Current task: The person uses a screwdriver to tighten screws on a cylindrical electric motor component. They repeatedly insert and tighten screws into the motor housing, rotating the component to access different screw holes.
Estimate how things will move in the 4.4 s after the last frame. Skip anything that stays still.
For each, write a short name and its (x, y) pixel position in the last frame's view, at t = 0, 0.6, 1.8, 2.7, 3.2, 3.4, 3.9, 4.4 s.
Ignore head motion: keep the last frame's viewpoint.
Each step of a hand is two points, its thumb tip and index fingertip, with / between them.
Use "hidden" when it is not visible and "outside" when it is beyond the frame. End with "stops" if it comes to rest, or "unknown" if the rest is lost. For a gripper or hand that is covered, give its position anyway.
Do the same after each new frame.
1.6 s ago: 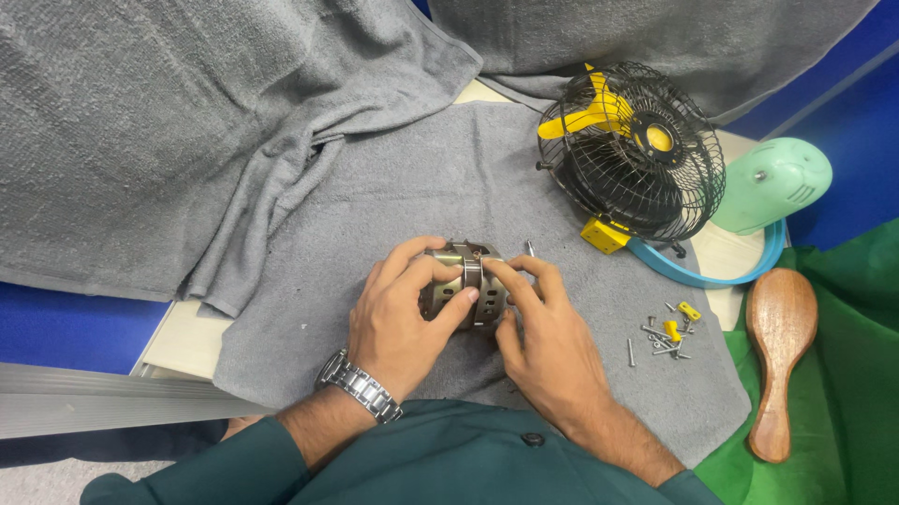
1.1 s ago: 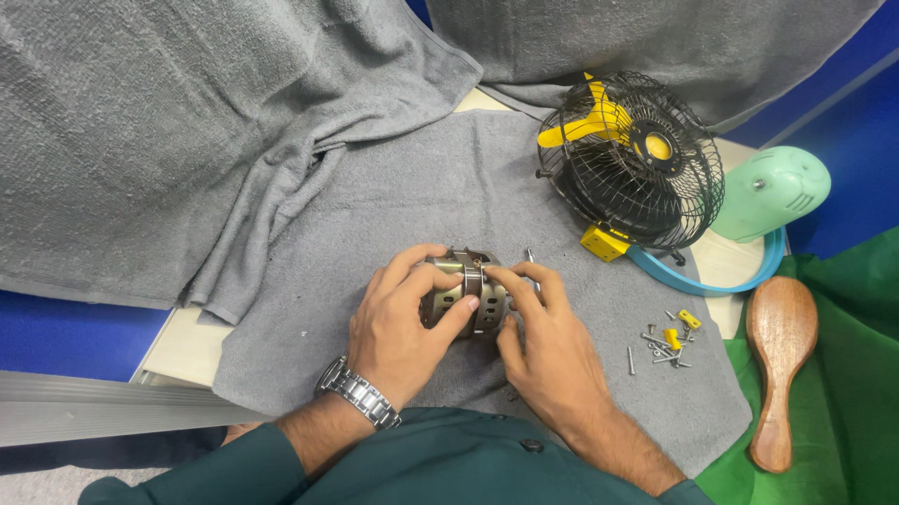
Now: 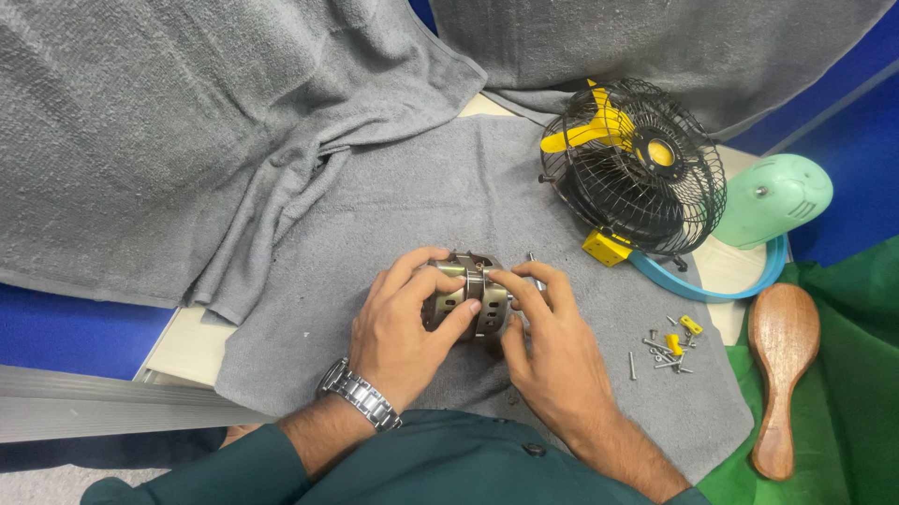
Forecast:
right hand: (509, 321)/(496, 274) (511, 326)/(494, 275) (509, 328)/(495, 276) (511, 321)/(494, 271) (509, 322)/(490, 275) (511, 328)/(490, 271) (490, 295)/(493, 282) (494, 276)/(502, 269)

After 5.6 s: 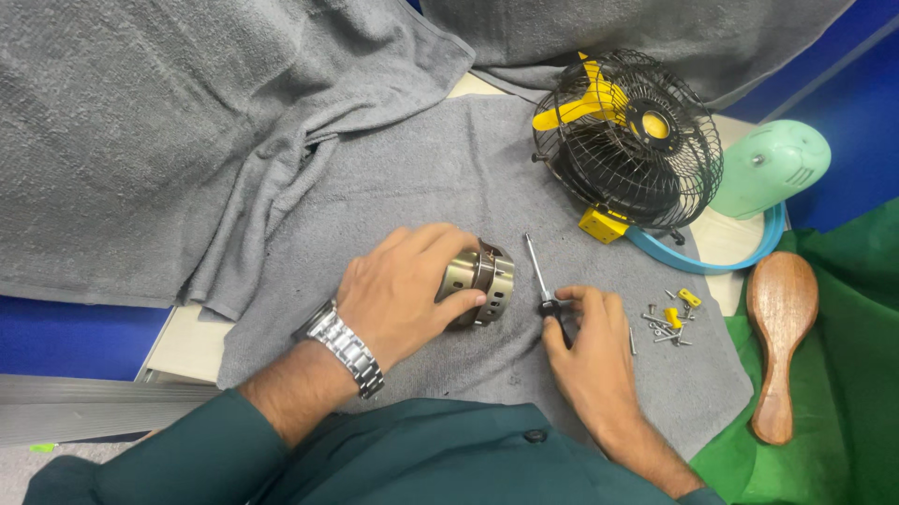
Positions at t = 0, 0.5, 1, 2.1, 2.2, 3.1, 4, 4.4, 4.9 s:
metal electric motor: (472, 285) (479, 288) (475, 296) (449, 307) (448, 308) (448, 317) stops
black-handled screwdriver: (546, 297) (547, 301) (549, 300) (544, 328) (543, 325) (551, 333) (553, 317) stops
left hand: (474, 304)/(469, 257) (501, 312)/(502, 250) (492, 321)/(483, 249) (454, 295)/(437, 276) (443, 291)/(438, 280) (435, 299)/(434, 288) (436, 292)/(430, 288) stops
right hand: (548, 317)/(564, 291) (542, 326)/(556, 299) (557, 324)/(559, 296) (545, 348)/(532, 320) (544, 345)/(533, 311) (552, 352)/(547, 320) (574, 341)/(563, 313) (564, 347)/(577, 326) (565, 340)/(563, 320)

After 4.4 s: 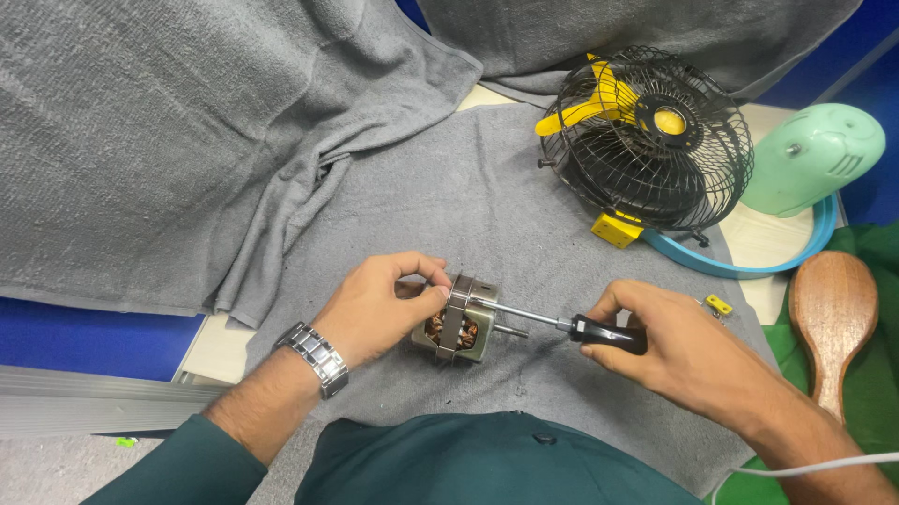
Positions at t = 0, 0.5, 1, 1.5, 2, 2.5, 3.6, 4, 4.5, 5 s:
right hand: (579, 351)/(595, 330) (579, 344)/(582, 324) (584, 352)/(590, 326) (584, 351)/(593, 325) (591, 346)/(594, 312) (577, 348)/(582, 310) (587, 339)/(582, 305) (598, 357)/(592, 313) (576, 351)/(584, 331) (585, 361)/(601, 349)

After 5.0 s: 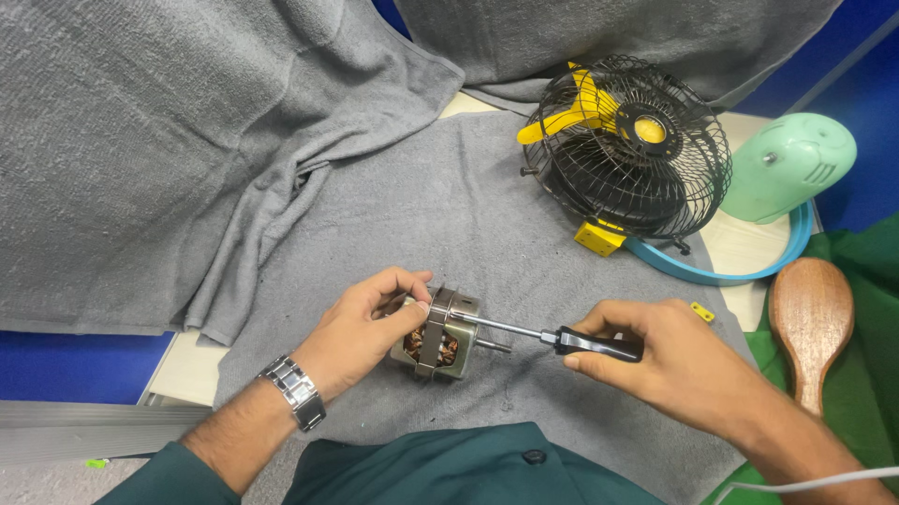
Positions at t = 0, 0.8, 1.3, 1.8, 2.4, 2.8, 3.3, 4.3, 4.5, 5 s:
black-handled screwdriver: (552, 338) (558, 332) (556, 334) (553, 335) (554, 333) (554, 335) (559, 326) (559, 316) (558, 318) (587, 327)
left hand: (425, 308)/(427, 308) (423, 312)/(425, 315) (425, 308)/(429, 311) (426, 303)/(428, 302) (428, 295)/(433, 295) (432, 290)/(439, 293) (439, 281)/(444, 282) (441, 275)/(450, 285) (441, 276)/(450, 285) (459, 327)/(443, 271)
right hand: (573, 369)/(589, 355) (586, 358)/(579, 325) (572, 357)/(575, 333) (585, 364)/(583, 324) (580, 361)/(577, 323) (571, 361)/(577, 342) (580, 356)/(583, 318) (573, 338)/(581, 332) (573, 338)/(583, 340) (588, 362)/(591, 350)

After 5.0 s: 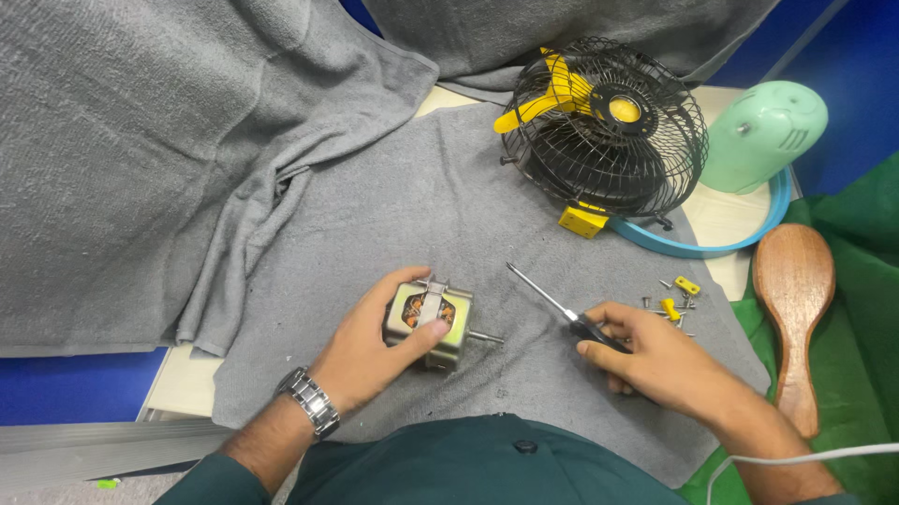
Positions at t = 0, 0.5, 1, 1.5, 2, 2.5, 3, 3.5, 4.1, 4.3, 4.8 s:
metal electric motor: (428, 321) (426, 319) (432, 323) (434, 307) (460, 316) (442, 320) stops
black-handled screwdriver: (573, 317) (524, 296) (538, 300) (535, 301) (574, 291) (558, 321) (552, 324) (552, 317) stops
left hand: (444, 327)/(426, 273) (446, 354)/(416, 282) (444, 376)/(411, 277) (440, 340)/(410, 262) (474, 354)/(449, 290) (438, 313)/(441, 278) (440, 310)/(443, 274) (468, 319)/(437, 270) (466, 321)/(436, 273) stops
right hand: (576, 351)/(580, 339) (511, 325)/(503, 309) (470, 347)/(473, 313) (517, 315)/(521, 279) (603, 305)/(587, 305) (575, 340)/(567, 306) (574, 344)/(566, 315) (566, 344)/(563, 312) (557, 346)/(560, 318) (558, 344)/(565, 325) (582, 349)/(577, 310)

